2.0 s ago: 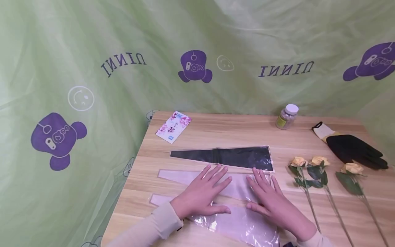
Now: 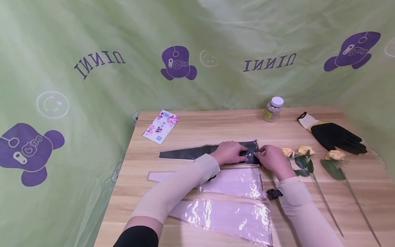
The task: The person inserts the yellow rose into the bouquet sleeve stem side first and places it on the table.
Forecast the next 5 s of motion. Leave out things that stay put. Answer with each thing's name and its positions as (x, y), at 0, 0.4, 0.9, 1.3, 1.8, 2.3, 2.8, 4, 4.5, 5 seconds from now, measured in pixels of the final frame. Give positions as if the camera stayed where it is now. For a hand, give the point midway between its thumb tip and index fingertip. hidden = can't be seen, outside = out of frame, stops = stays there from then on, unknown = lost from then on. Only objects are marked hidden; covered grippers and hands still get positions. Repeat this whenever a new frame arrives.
yellow rose: (287, 154) (287, 154) (287, 154) (287, 154) (287, 154) (287, 154) (293, 171) (280, 146) (287, 133) (287, 133)
left hand: (249, 155) (249, 155) (249, 150) (251, 146) (248, 144) (251, 146) stops
right hand: (259, 154) (261, 155) (254, 152) (254, 150) (258, 146) (294, 162) (297, 176) (293, 144) (304, 126) (303, 129)

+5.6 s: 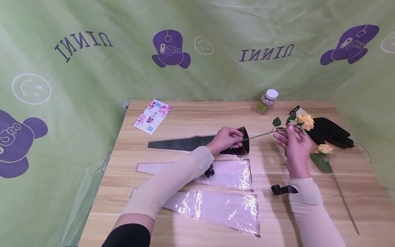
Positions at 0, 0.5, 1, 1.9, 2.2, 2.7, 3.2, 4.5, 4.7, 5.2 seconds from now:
yellow rose: (273, 132) (272, 132) (265, 132) (260, 135) (257, 135) (255, 136) (251, 136) (254, 136) (253, 137) (220, 138)
left hand: (243, 139) (244, 138) (245, 137) (249, 134) (251, 133) (251, 133) (250, 132) (253, 132) stops
right hand: (290, 126) (284, 129) (279, 129) (271, 133) (266, 134) (262, 135) (264, 133) (262, 134) (261, 134) (257, 136)

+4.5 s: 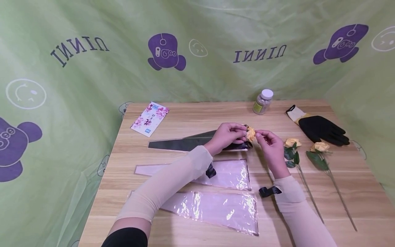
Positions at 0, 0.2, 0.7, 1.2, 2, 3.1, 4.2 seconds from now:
pink bouquet sleeve: (217, 174) (217, 174) (217, 174) (217, 174) (217, 174) (217, 174) (193, 162)
yellow rose: (248, 135) (248, 136) (215, 137) (214, 138) (210, 138) (211, 137) (206, 139)
left hand: (248, 132) (249, 132) (250, 133) (251, 134) (248, 131) (229, 143) (210, 181)
right hand: (258, 133) (257, 133) (252, 136) (253, 137) (252, 134) (255, 141) (248, 170)

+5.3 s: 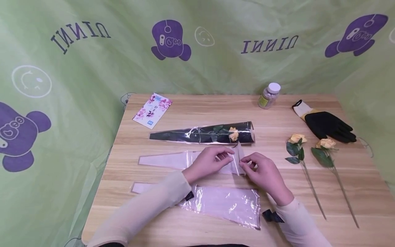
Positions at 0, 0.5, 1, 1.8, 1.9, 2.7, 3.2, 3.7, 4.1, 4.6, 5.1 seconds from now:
pink bouquet sleeve: (191, 160) (192, 159) (197, 159) (193, 159) (193, 159) (191, 158) (192, 158) (194, 157) (196, 155) (197, 152) (197, 151)
yellow rose: (302, 161) (302, 161) (302, 161) (301, 162) (301, 161) (305, 145) (298, 141) (287, 144) (278, 147) (267, 147) (263, 148)
left hand: (234, 157) (241, 156) (240, 157) (242, 156) (242, 156) (241, 155) (242, 155) (245, 155) stops
right hand: (242, 164) (241, 165) (248, 164) (304, 162) (304, 162) (308, 146) (307, 140) (295, 144) (285, 147) (277, 148) (271, 149)

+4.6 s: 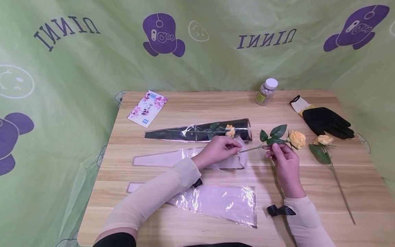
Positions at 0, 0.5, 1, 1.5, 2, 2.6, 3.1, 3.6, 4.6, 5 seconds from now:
yellow rose: (264, 145) (260, 147) (251, 151) (253, 152) (249, 152) (247, 154) (245, 151) (245, 153) (245, 155) (246, 157)
right hand: (274, 147) (268, 147) (258, 152) (270, 151) (262, 152) (274, 152) (269, 153) (265, 154) (264, 155) (261, 155)

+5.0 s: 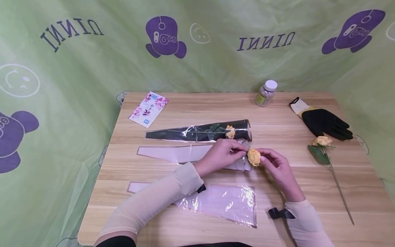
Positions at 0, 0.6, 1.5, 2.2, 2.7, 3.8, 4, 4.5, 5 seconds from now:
yellow rose: (246, 156) (246, 155) (245, 158) (223, 155) (208, 153) (219, 161) (220, 160) (206, 155) (206, 155)
left hand: (248, 153) (248, 152) (250, 154) (253, 154) (253, 155) (227, 163) (227, 161) (222, 183) (215, 200)
right hand: (261, 155) (260, 156) (254, 158) (250, 168) (242, 169) (254, 160) (255, 157) (261, 178) (253, 192)

